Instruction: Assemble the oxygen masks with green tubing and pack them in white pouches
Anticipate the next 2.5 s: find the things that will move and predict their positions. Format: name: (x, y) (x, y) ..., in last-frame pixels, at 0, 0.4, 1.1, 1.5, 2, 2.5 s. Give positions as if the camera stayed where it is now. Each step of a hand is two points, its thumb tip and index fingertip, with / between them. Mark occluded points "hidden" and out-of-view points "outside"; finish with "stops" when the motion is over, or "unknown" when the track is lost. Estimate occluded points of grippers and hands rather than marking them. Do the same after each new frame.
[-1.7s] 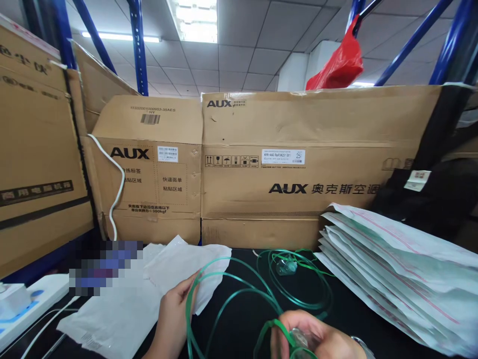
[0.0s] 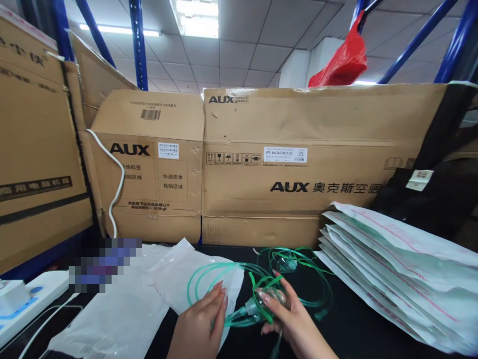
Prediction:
oxygen mask with green tubing and strap: (267, 302) (255, 319) (253, 318) (255, 303) (242, 310) (237, 306)
white pouch: (198, 282) (195, 285) (210, 280) (215, 279) (201, 303) (206, 310)
left hand: (224, 305)/(231, 293) (225, 306)/(234, 290) (239, 324)/(253, 306) (239, 317)/(248, 303) (248, 327)/(256, 312) (253, 334)/(262, 318)
right hand: (261, 297)/(267, 271) (257, 314)/(248, 295) (259, 316)/(247, 301) (261, 297)/(258, 292) (245, 325)/(232, 305) (247, 321)/(237, 322)

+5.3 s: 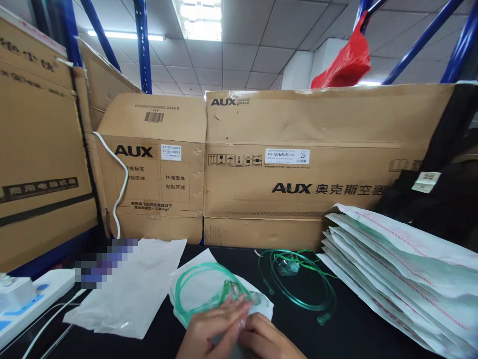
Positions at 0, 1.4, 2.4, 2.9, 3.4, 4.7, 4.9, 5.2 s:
white pouch: (217, 299) hidden (274, 247) (345, 238) (417, 229) (427, 233) stops
white pouch: (131, 289) (131, 289) (157, 292) (184, 295) (203, 299) (169, 286) stops
clear oxygen mask with green connector: (287, 264) (287, 264) (287, 264) (287, 264) (287, 264) (244, 314) (239, 308) (238, 310)
right hand: (249, 349)/(228, 343) (294, 269)/(280, 266) (308, 262)/(308, 240) unknown

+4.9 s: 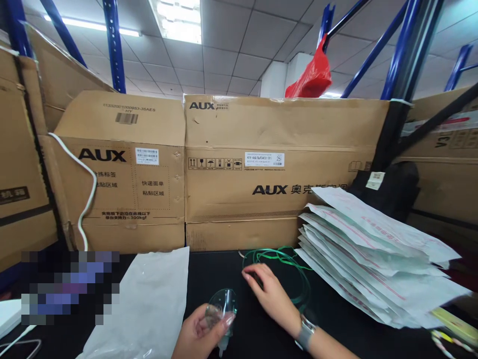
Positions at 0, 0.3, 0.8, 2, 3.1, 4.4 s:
clear oxygen mask with green connector: (222, 312) (222, 314) (223, 319) (230, 326) stops
small metal nose clip strip: (242, 254) (241, 253) (246, 276) (231, 307) (230, 310) (230, 313)
left hand: (229, 317)/(228, 317) (230, 318)/(228, 321) (219, 302)/(216, 324) (226, 304)/(232, 316) (225, 306)/(230, 322) (226, 303)/(222, 322)
right hand: (245, 274)/(243, 273) (239, 250)/(241, 244) (249, 277)/(247, 281) (235, 309)/(242, 317) (236, 317)/(239, 298) (239, 302)/(244, 317)

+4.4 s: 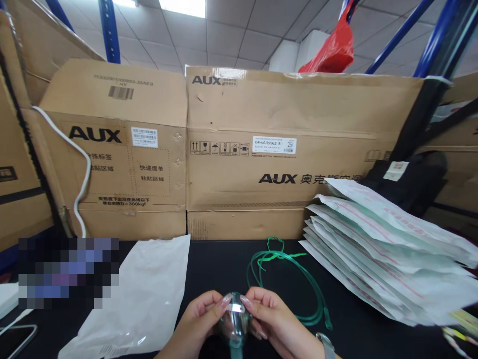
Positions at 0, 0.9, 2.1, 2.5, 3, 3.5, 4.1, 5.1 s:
clear oxygen mask with green connector: (235, 319) (232, 316) (238, 330) (239, 331) (233, 331) (236, 334) (230, 328) (243, 316)
small metal nose clip strip: (236, 307) (233, 301) (238, 313) (239, 316) (238, 314) (241, 320) (234, 310) (238, 302)
left hand: (230, 296)/(226, 315) (227, 293)/(228, 309) (236, 305)/(225, 326) (238, 313)/(232, 329) (237, 309)/(226, 324) (241, 315)/(228, 326) (233, 305)/(227, 320) (222, 287)/(230, 302)
right hand: (245, 296)/(249, 311) (244, 303)/(242, 308) (245, 304)/(249, 318) (245, 295)/(250, 319) (243, 321)/(242, 322) (243, 347)/(248, 326) (238, 325)/(237, 318) (249, 300)/(252, 306)

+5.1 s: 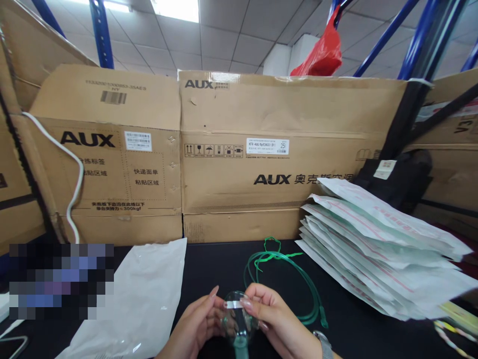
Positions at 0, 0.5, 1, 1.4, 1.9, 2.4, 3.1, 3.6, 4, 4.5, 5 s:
clear oxygen mask with green connector: (239, 318) (234, 328) (230, 329) (231, 332) (228, 340) (232, 341) (233, 343) (235, 342) (235, 347) (234, 344) (235, 342)
small metal nose clip strip: (234, 304) (235, 316) (230, 314) (230, 315) (230, 321) (232, 323) (233, 325) (234, 322) (233, 330) (233, 323) (234, 323)
left hand: (218, 289)/(226, 304) (231, 312)/(224, 322) (226, 299)/(221, 320) (230, 300)/(224, 321) (231, 308)/(225, 324) (231, 308)/(222, 328) (231, 314)/(227, 334) (233, 313)/(230, 333) (235, 313)/(231, 334) (233, 309)/(228, 330) (231, 308)/(225, 332)
right hand: (244, 301)/(247, 307) (237, 315)/(240, 314) (236, 319)/(239, 316) (234, 323)/(236, 317) (233, 328)/(232, 323) (233, 336)/(234, 330) (233, 336)/(236, 322) (233, 334)/(238, 327) (232, 336)/(239, 332) (234, 323)/(237, 327) (233, 326)/(237, 326)

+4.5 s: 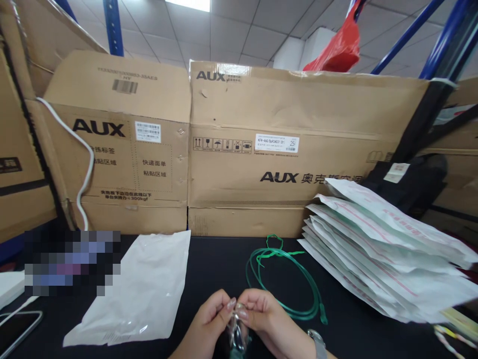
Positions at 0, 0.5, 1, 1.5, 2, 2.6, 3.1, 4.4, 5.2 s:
clear oxygen mask with green connector: (238, 332) (238, 331) (234, 319) (240, 330) (239, 318) (239, 318) (238, 331) (237, 321) (237, 312)
small metal nose clip strip: (237, 313) (238, 313) (237, 306) (239, 315) (237, 304) (238, 303) (237, 312) (237, 303) (234, 298)
left hand: (237, 300)/(231, 319) (235, 299)/(228, 321) (232, 294)/(227, 312) (241, 307)/(229, 323) (228, 290)/(230, 313) (234, 297)/(232, 316) (238, 302)/(229, 324) (238, 302)/(230, 321) (232, 295)/(239, 303)
right hand: (238, 313)/(240, 317) (237, 316)/(240, 316) (246, 289)/(237, 301) (239, 310)/(241, 311) (240, 304)/(244, 307) (240, 303)/(244, 304) (238, 320)/(239, 312) (244, 292)/(242, 305) (271, 252)/(265, 253)

